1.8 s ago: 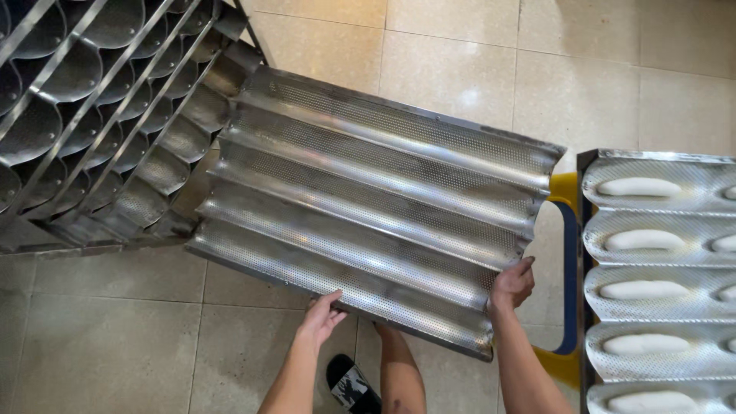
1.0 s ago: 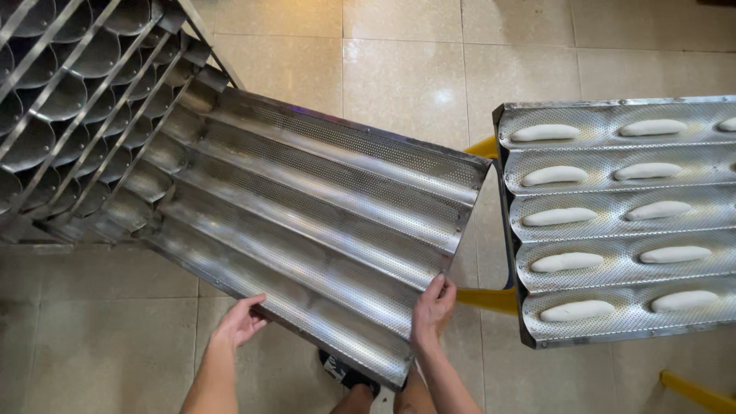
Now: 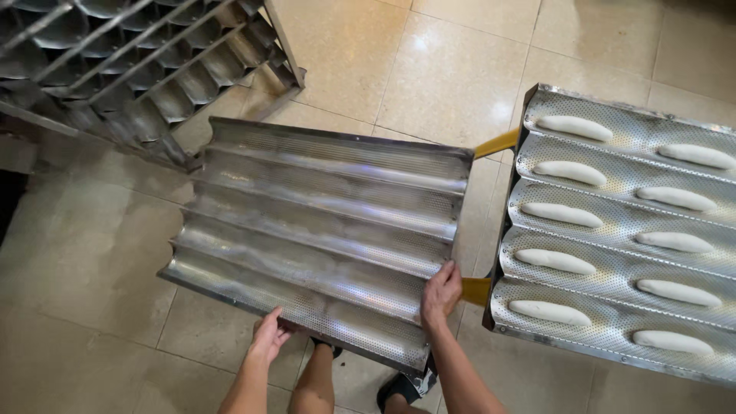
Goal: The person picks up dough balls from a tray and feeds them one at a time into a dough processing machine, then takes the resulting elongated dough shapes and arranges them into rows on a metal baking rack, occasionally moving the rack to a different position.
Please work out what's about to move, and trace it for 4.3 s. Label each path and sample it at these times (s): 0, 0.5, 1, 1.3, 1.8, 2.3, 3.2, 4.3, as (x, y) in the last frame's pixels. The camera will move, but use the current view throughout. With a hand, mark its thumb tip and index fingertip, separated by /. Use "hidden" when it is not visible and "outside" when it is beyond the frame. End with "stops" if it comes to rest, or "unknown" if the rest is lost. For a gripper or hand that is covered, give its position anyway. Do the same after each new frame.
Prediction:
perforated metal baguette tray: (322, 241) (335, 256) (516, 271) (528, 254) (509, 245) (520, 254) stops
elongated dough piece: hidden hidden hidden outside outside outside outside (641, 204)
left hand: (282, 304)/(290, 304) (284, 329)/(301, 333) (438, 323)/(434, 324) (466, 319)/(463, 318) (465, 319)/(454, 323) (693, 337)/(673, 340) (724, 325)/(714, 321) (610, 196)/(599, 202)
right hand: (450, 262)/(441, 265) (519, 285)/(501, 292) (706, 350)/(682, 347) (709, 316)/(685, 316) (674, 279)/(659, 279) outside (735, 279)/outside (646, 205)/(641, 202)

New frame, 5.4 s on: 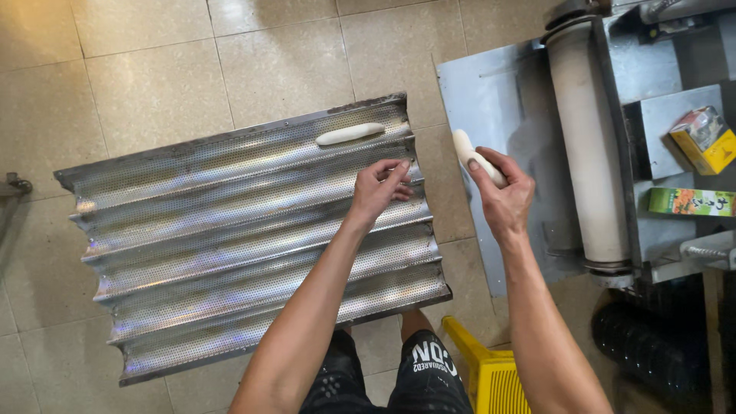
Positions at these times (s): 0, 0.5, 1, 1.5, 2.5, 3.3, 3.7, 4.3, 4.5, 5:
elongated dough piece: (477, 159) (411, 184) (386, 162) (403, 141) stops
elongated dough piece: (495, 174) (495, 174) (495, 174) (495, 174) (495, 174) (457, 230) (602, 375) outside (505, 340) (276, 108)
left hand: (405, 165)/(407, 163) (391, 159)/(404, 163) (368, 162)/(360, 161) (380, 215)/(380, 215) (382, 189)/(378, 190) (428, 180)/(418, 175) (501, 262)/(511, 266) (515, 296)/(515, 289) (437, 232)/(437, 228) (271, 102)/(273, 101)
right hand: (472, 164)/(481, 148) (429, 182)/(423, 174) (404, 160)/(406, 146) (445, 268)/(446, 254) (442, 243)/(439, 236) (465, 234)/(462, 226) (544, 280)/(525, 271) (566, 332)/(546, 302) (485, 271)/(479, 244) (307, 111)/(314, 95)

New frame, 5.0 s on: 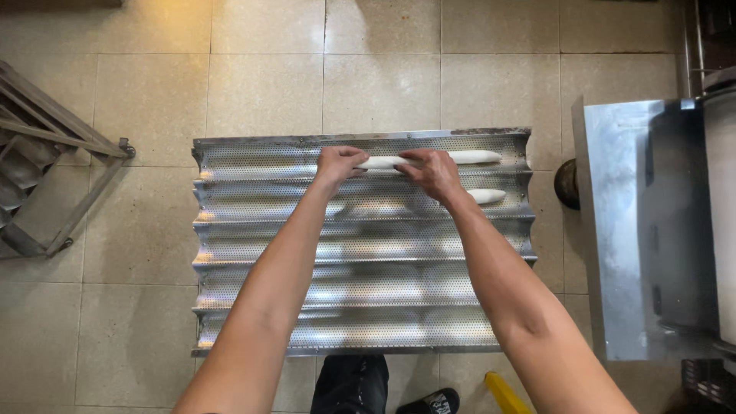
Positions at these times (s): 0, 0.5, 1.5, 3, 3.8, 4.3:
left hand: (366, 157)/(366, 157) (383, 168)/(379, 172) outside outside outside outside
right hand: (399, 168)/(404, 157) (471, 196)/(468, 184) outside outside outside outside

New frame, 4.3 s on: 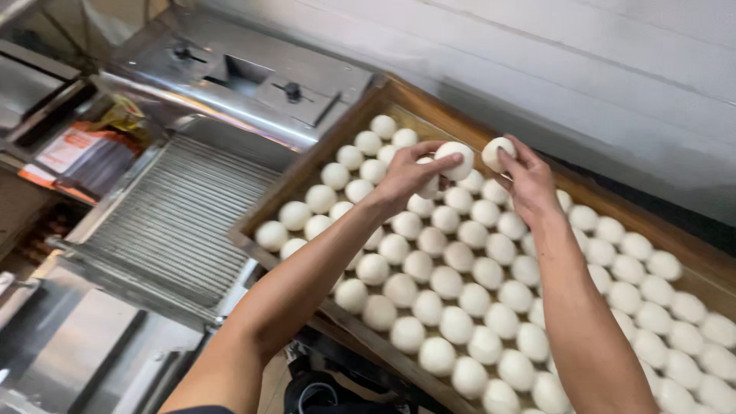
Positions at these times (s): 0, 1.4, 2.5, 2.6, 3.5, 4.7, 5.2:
round dough ball: (454, 160) (257, 94) hidden hidden hidden hidden hidden
round dough ball: (427, 178) (278, 130) hidden hidden hidden hidden hidden
round dough ball: hidden hidden hidden hidden outside (518, 149) (273, 77)
round dough ball: hidden hidden hidden hidden outside (487, 163) (245, 108)
round dough ball: hidden hidden hidden hidden hidden (456, 174) (244, 136)
left hand: (458, 157)/(454, 146) (234, 114)/(270, 109) (459, 125)/(471, 123) (535, 168)/(543, 165) outside (491, 164)/(486, 144) (230, 103)/(252, 104)
right hand: (502, 151)/(503, 136) (254, 70)/(261, 65) (512, 129)/(511, 125) (582, 179)/(585, 174) outside (528, 145)/(522, 131) (266, 84)/(272, 64)

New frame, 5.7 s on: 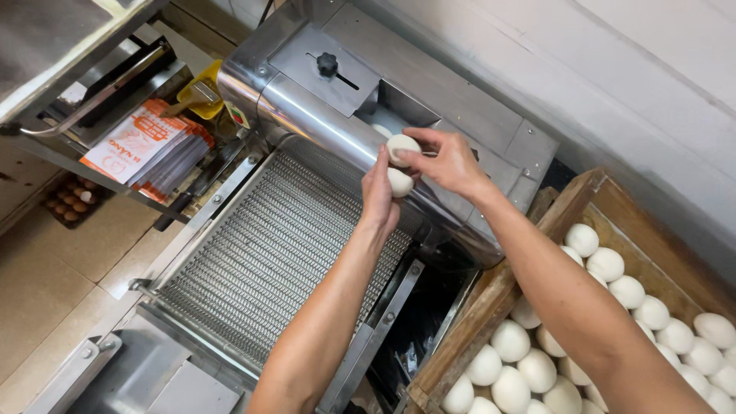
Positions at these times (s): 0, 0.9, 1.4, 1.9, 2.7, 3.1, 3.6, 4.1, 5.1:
round dough ball: (398, 182) (398, 124) hidden hidden hidden hidden hidden hidden hidden
left hand: (379, 148)/(403, 148) (368, 169)/(394, 154) (238, 248)/(270, 233) outside outside outside outside outside outside
right hand: (405, 156)/(408, 135) (394, 124)/(403, 107) (440, 195)/(433, 177) outside outside outside outside outside outside

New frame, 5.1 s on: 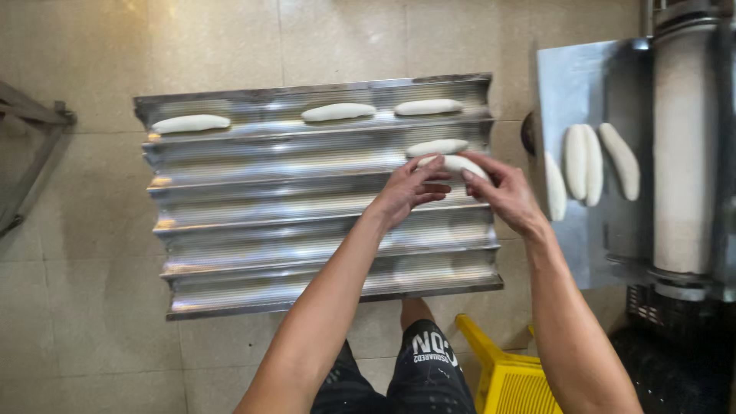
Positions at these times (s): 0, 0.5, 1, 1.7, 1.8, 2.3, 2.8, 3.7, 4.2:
elongated dough piece: (455, 164) (345, 156) (345, 150) stops
elongated dough piece: (621, 160) (621, 160) (629, 169) (306, 170) (250, 158) (209, 153) stops
elongated dough piece: (592, 164) (592, 164) (592, 164) (592, 164) (592, 164) (592, 164) (583, 149) (459, 178) (438, 181)
left hand: (434, 164)/(437, 163) (335, 154)/(325, 159) (447, 178)/(444, 176) (318, 153)/(328, 155) (266, 139)/(278, 141) (212, 127)/(199, 128) (422, 178)/(421, 172) (435, 171)/(436, 174) (412, 171)/(401, 172)
right hand: (465, 177)/(463, 156) (375, 155)/(378, 144) (617, 190)/(644, 172) (346, 175)/(343, 153) (294, 164)/(294, 143) (302, 139)/(305, 127) (572, 160)/(596, 162) (468, 181)/(471, 167) (563, 172)/(584, 150)

